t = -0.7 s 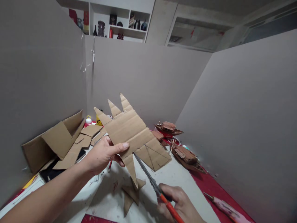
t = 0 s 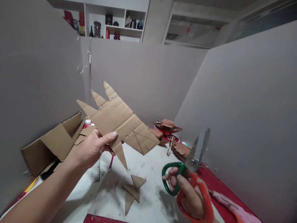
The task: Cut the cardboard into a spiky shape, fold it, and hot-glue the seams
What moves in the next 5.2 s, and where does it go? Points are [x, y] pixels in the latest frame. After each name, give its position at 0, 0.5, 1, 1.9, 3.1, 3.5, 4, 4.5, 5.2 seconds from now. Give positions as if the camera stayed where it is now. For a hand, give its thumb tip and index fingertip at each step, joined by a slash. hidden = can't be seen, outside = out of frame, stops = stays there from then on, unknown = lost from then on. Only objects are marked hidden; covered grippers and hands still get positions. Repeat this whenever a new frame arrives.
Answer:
spiky cardboard cutout: [117, 121] [141, 149] [144, 147] [147, 147] [114, 115] [105, 111] [106, 112] [107, 113] [109, 113]
scissors with orange and green handles: [190, 167] [179, 167] [180, 169] [183, 172] [171, 169] [148, 178] [139, 172] [136, 166] [136, 165]
left hand: [119, 134]/[118, 141] [143, 158]/[143, 157] [146, 161]/[143, 169] [147, 165]/[145, 169] [129, 141]/[128, 141] [124, 141]/[124, 136] [126, 141]/[123, 139] [126, 141]/[122, 138] [126, 141]/[125, 137]
right hand: [175, 174]/[170, 175] [163, 179]/[161, 176] [162, 177]/[160, 177] [162, 180]/[162, 181] [169, 179]/[157, 179] [148, 199]/[140, 186] [138, 190]/[133, 184] [136, 181]/[130, 177] [134, 181]/[130, 176]

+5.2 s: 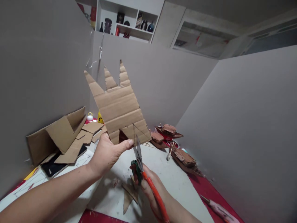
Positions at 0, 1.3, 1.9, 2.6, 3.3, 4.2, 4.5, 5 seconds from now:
left hand: [135, 139]/[133, 135] [139, 143]/[135, 133] [138, 143]/[136, 135] [139, 143]/[135, 137] [140, 145]/[138, 132] [135, 137]/[132, 134] [133, 136]/[130, 134] [133, 136]/[130, 133]
right hand: [139, 180]/[132, 175] [142, 180]/[135, 178] [143, 181]/[134, 179] [145, 186]/[135, 182] [143, 185]/[132, 178] [141, 186]/[131, 180] [146, 186]/[132, 181] [143, 185]/[134, 183]

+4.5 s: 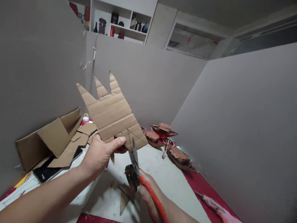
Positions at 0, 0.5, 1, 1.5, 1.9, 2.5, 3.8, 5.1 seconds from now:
spiky cardboard cutout: [111, 116] [112, 116] [112, 117] [113, 117] [114, 117] [112, 118] [112, 122] [113, 122]
left hand: [127, 137]/[124, 135] [127, 137]/[125, 134] [127, 137]/[125, 135] [128, 138]/[125, 135] [129, 140]/[127, 142] [129, 140]/[127, 138] [127, 138]/[125, 136] [129, 141]/[127, 140]
right hand: [140, 187]/[128, 182] [138, 186]/[130, 184] [137, 184]/[131, 185] [138, 186]/[129, 185] [137, 186]/[133, 193] [135, 183]/[134, 192] [136, 186]/[138, 194] [135, 188]/[135, 187]

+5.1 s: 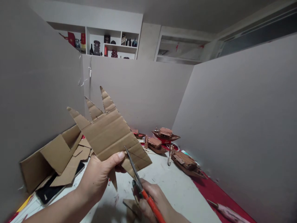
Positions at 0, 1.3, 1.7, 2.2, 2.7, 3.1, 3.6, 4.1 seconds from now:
spiky cardboard cutout: [109, 134] [81, 116] [128, 149] [153, 132] [118, 116] [105, 109] [114, 115] [114, 117]
scissors with orange and green handles: [139, 184] [149, 182] [158, 162] [184, 154] [157, 161] [139, 176] stops
left hand: [124, 152]/[124, 151] [99, 133]/[99, 135] [131, 166]/[131, 162] [149, 190]/[149, 175] [128, 150]/[127, 148] [118, 143]/[117, 141] [126, 149]/[125, 148] [127, 150]/[125, 149]
right hand: [136, 202]/[138, 201] [142, 192]/[138, 185] [145, 175]/[142, 167] [158, 159]/[153, 156] [149, 170]/[146, 168] [136, 188]/[135, 186] [138, 186]/[138, 191] [139, 185]/[141, 193]

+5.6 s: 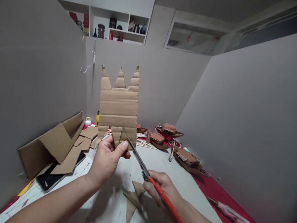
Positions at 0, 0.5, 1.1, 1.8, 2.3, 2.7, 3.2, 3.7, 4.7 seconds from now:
spiky cardboard cutout: [118, 110] [123, 114] [123, 114] [128, 121] [129, 121] [128, 117] [127, 127] [133, 133] [131, 138]
scissors with orange and green handles: [146, 172] [146, 171] [143, 178] [144, 179] [145, 183] [147, 179] [156, 183] [166, 189] hidden
left hand: [130, 141]/[128, 142] [134, 146]/[132, 148] [130, 142]/[129, 138] [134, 149]/[133, 140] [136, 151]/[134, 144] [143, 155]/[140, 161] [121, 143]/[116, 133] [140, 150]/[135, 144] [137, 154]/[135, 151]
right hand: [142, 182]/[151, 190] [144, 182]/[149, 191] [143, 192]/[144, 196] [144, 191]/[141, 197] [145, 200]/[142, 201] [149, 191]/[143, 200] [159, 196]/[166, 210] [177, 200]/[171, 222] unknown

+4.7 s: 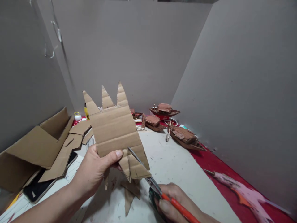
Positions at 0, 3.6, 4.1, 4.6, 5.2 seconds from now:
spiky cardboard cutout: [115, 133] [121, 141] [118, 146] [124, 150] [90, 115]
scissors with orange and green handles: hidden hidden hidden [160, 208] [160, 187]
left hand: [123, 151]/[123, 146] [108, 172]/[109, 167] [106, 175]/[104, 176] [104, 177]/[104, 182] [98, 136]/[97, 121]

